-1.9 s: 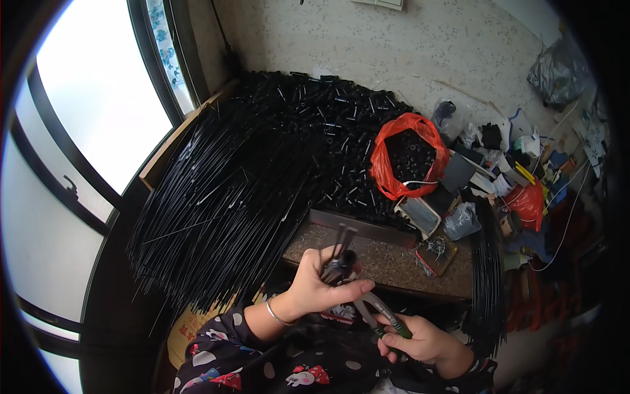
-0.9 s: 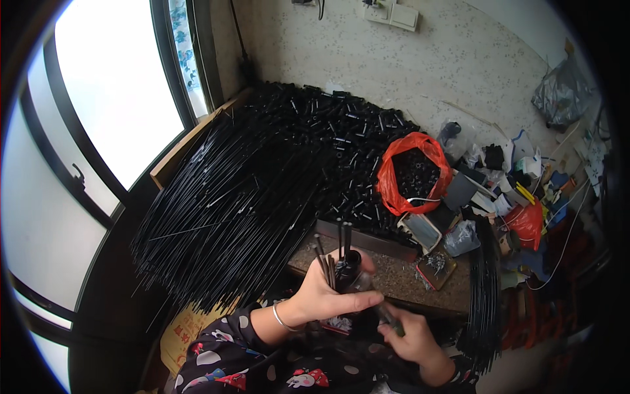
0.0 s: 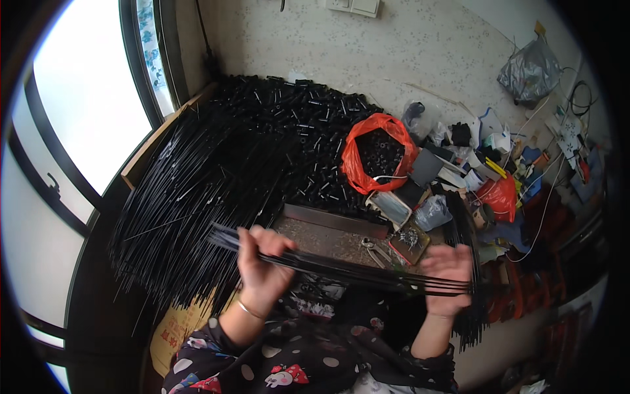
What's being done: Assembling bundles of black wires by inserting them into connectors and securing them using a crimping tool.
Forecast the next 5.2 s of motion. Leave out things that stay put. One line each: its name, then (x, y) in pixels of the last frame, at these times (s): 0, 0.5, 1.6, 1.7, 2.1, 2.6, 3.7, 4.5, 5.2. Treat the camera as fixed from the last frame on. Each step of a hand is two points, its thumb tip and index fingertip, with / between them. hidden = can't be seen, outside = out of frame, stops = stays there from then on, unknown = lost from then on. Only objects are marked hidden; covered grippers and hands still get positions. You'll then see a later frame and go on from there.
bundle of black wire ribs with hub: (340, 270) (353, 294) (383, 251) (381, 256) (364, 265) (341, 288) (370, 258) (352, 280) (347, 283)
small black round connector: hidden hidden hidden hidden hidden (354, 261) (378, 242) (355, 269) (348, 272)
left hand: (240, 230)/(258, 247) (330, 297)/(327, 306) (352, 196)/(349, 198) (352, 197)/(350, 198) (356, 210)/(363, 203) (346, 259)/(350, 254) (366, 251)/(364, 245) (355, 273)/(366, 271) (350, 278)/(351, 266)
right hand: (461, 288)/(459, 250) (417, 275)/(409, 270) (412, 229)/(410, 227) (408, 236)/(407, 230) (391, 248)/(385, 243) (362, 273)/(365, 265) (379, 254)/(382, 239) (353, 280)/(366, 249) (358, 288)/(370, 277)

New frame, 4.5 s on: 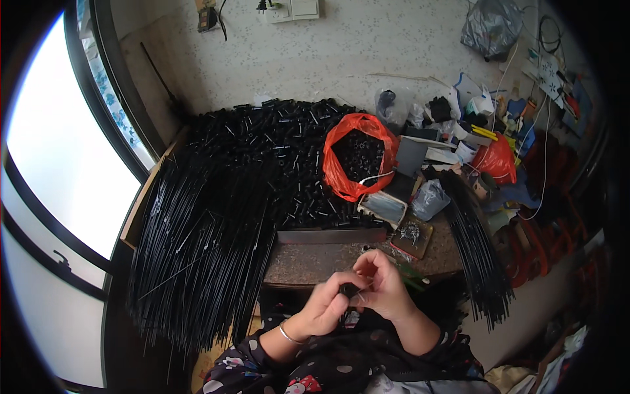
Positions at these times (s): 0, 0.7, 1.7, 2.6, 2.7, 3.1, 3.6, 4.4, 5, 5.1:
green-handled crimping pliers: (404, 269) (404, 269) (347, 294) (347, 301) (347, 296) (344, 295) (349, 290) (361, 298) (393, 238) (398, 230)
bundle of black wire ribs with hub: (348, 300) (342, 305) (295, 283) (306, 286) (300, 284) (299, 285) (306, 283) (328, 279) (326, 271) (331, 273)
small black round connector: (348, 290) (341, 295) (291, 279) (299, 278) (293, 274) (294, 275) (301, 273) (323, 273) (324, 266) (329, 268)
left hand: (345, 296)/(361, 289) (343, 300)/(343, 288) (275, 262)/(303, 246) (340, 298)/(325, 262) (336, 301)/(323, 261) (338, 305)/(324, 265) (343, 299)/(329, 267) (358, 275)/(347, 260) (356, 271)/(347, 256) (361, 274)/(353, 259)
right hand: (348, 300)/(357, 266) (355, 307)/(364, 295) (384, 319)/(388, 310) (364, 318)/(370, 287) (383, 306)/(390, 285) (376, 311)/(382, 284) (377, 303)/(381, 279) (354, 329)/(355, 329) (412, 243)/(412, 239) (415, 241)/(415, 235)

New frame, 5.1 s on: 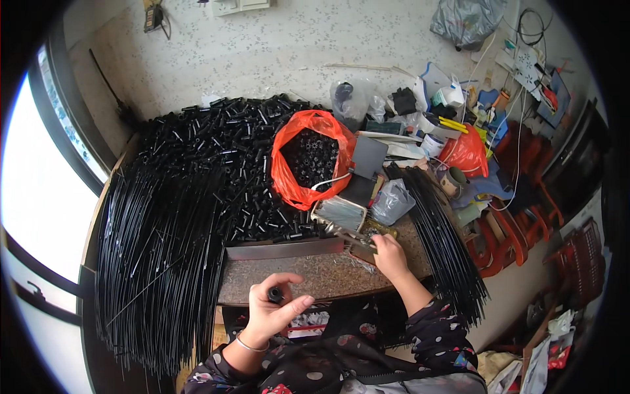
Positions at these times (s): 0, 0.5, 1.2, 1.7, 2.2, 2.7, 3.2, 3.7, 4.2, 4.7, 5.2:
green-handled crimping pliers: (354, 238) (378, 273) (339, 281) (311, 342) (306, 335) (298, 337) (302, 338) (317, 296) (323, 271) (327, 285) (327, 285)
bundle of black wire ribs with hub: (278, 298) (306, 319) (259, 329) (260, 324) (250, 319) (242, 324) (246, 334) (245, 318) (208, 325) (427, 227) (434, 207)
small black round connector: (275, 294) (302, 311) (255, 323) (255, 316) (243, 310) (236, 316) (240, 325) (242, 314) (205, 318) hidden hidden
left hand: (310, 299)/(300, 282) (338, 322)/(320, 277) (296, 340)/(282, 282) (297, 329)/(285, 300) (286, 320)/(274, 301) (278, 330)/(269, 309) (279, 345)/(269, 320) (272, 314)/(269, 285) (224, 317)/(227, 289) (294, 304)/(279, 264) (159, 276)/(157, 275)
right hand: (375, 246)/(375, 240) (318, 316)/(332, 299) (325, 332)/(325, 323) (336, 361)/(315, 349) (320, 350)/(309, 326) (313, 350)/(303, 328) (318, 345)/(308, 327) (330, 316)/(328, 294) (330, 288)/(343, 275) (422, 264)/(433, 244) (440, 245)/(451, 235)

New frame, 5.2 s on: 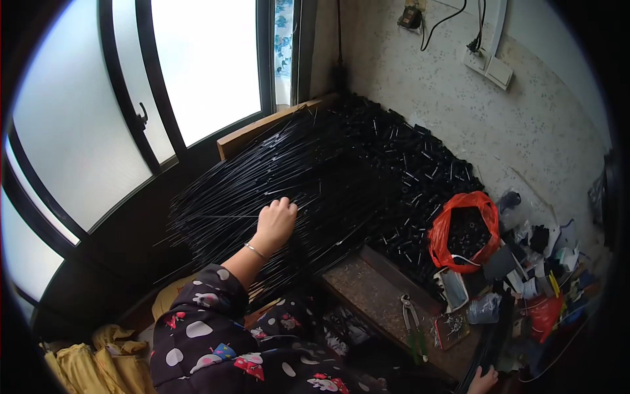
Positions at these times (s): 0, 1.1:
left hand: (290, 215)/(289, 213) (303, 215)/(297, 208)
right hand: (481, 366)/(491, 365) (407, 333)/(407, 327)

